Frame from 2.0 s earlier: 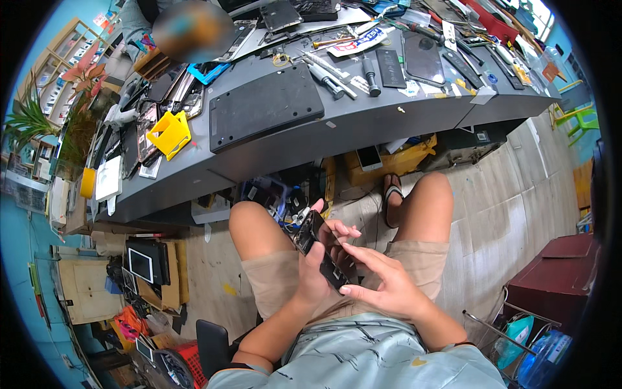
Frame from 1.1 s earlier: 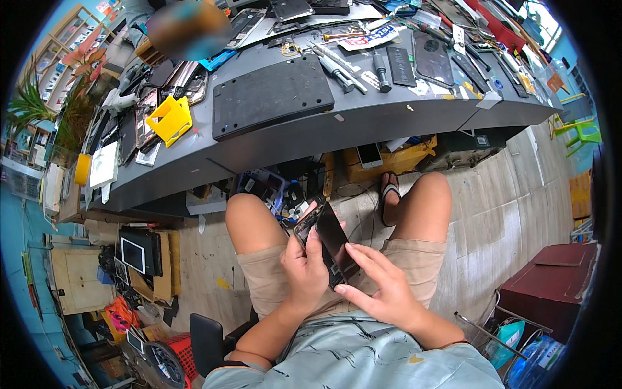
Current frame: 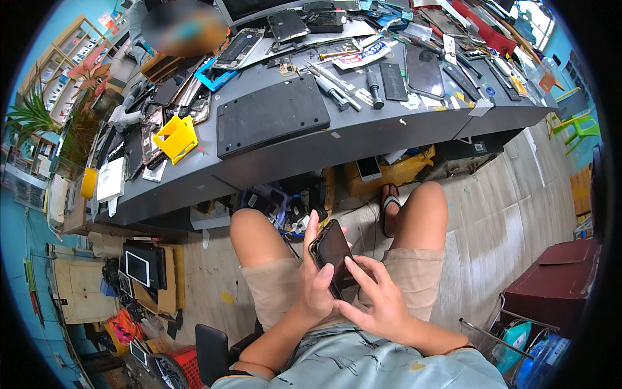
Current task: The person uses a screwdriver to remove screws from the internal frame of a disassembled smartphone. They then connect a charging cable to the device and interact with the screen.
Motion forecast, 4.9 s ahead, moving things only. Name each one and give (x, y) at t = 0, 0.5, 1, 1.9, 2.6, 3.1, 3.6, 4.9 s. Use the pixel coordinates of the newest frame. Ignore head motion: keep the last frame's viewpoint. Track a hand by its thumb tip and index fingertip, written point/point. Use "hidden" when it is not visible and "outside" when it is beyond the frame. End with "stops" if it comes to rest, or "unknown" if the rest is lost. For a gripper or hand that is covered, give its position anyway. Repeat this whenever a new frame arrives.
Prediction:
black smartphone with gold edge: (335, 258) (335, 256) (335, 258) (337, 259) (339, 262) (338, 262) (340, 267) (348, 277)
left hand: (330, 265)/(308, 213) (336, 264)/(314, 214) (334, 264)/(314, 216) (330, 264)/(310, 217) (330, 258)/(332, 227) (327, 257)/(337, 232) (330, 263)/(340, 245) (341, 278)/(333, 264)
right hand: (336, 306)/(348, 259) (336, 305)/(348, 257) (336, 307)/(347, 259) (337, 304)/(346, 257) (341, 301)/(347, 259) (341, 300)/(347, 259) (344, 299)/(346, 261) (365, 284)/(370, 272)

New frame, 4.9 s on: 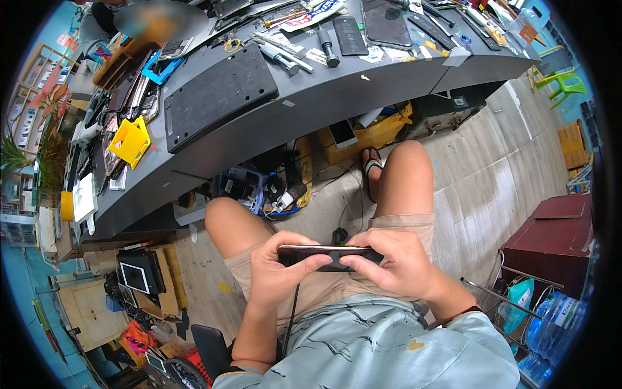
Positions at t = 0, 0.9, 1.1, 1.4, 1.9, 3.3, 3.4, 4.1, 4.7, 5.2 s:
black smartphone with gold edge: (329, 257) (307, 242) (299, 234) (308, 230) (336, 239) (352, 248) (353, 246) (332, 237) (311, 236) (321, 237)
left hand: (323, 259)/(311, 245) (294, 237)/(286, 233) (280, 232)/(271, 229) (288, 230)/(280, 226) (321, 248)/(320, 233) (344, 244)/(344, 238) (347, 243)/(346, 237) (322, 233)/(325, 227) (304, 230)/(304, 227) (311, 235)/(312, 226)
right hand: (348, 262)/(352, 249) (301, 202)/(277, 135) (343, 208)/(343, 174) (352, 216)/(346, 204) (354, 219)/(348, 212) unknown

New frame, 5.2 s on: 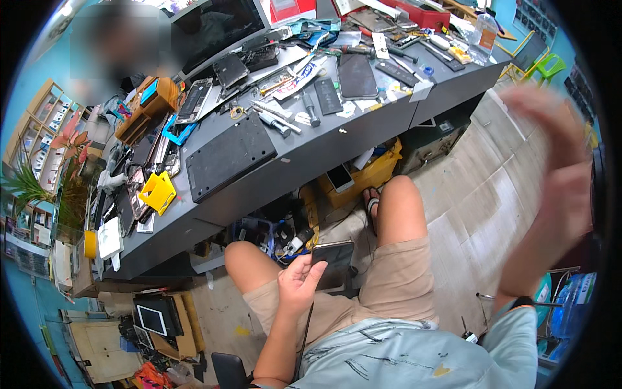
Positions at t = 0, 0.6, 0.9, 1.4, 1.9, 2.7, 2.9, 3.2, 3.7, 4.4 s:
black smartphone with gold edge: (330, 266) (268, 266) (251, 282) (245, 287) (247, 288) (243, 285) (242, 285) (242, 287) (237, 285) (228, 284)
left hand: (321, 265)/(322, 258) (264, 270)/(261, 263) (254, 285)/(250, 278) (251, 287)/(246, 281) (253, 288)/(249, 283) (243, 287)/(240, 282) (245, 285)/(239, 282) (252, 284)/(240, 277) (237, 286)/(232, 283) (227, 287)/(224, 283)
right hand: (591, 169)/(532, 107) (281, 263)/(271, 253) (263, 279)/(254, 270) (257, 284)/(250, 277) (261, 284)/(253, 277) (257, 284)/(244, 273) (256, 282)/(244, 273) (258, 285)/(243, 275) (253, 285)/(240, 272) (244, 285)/(236, 273)

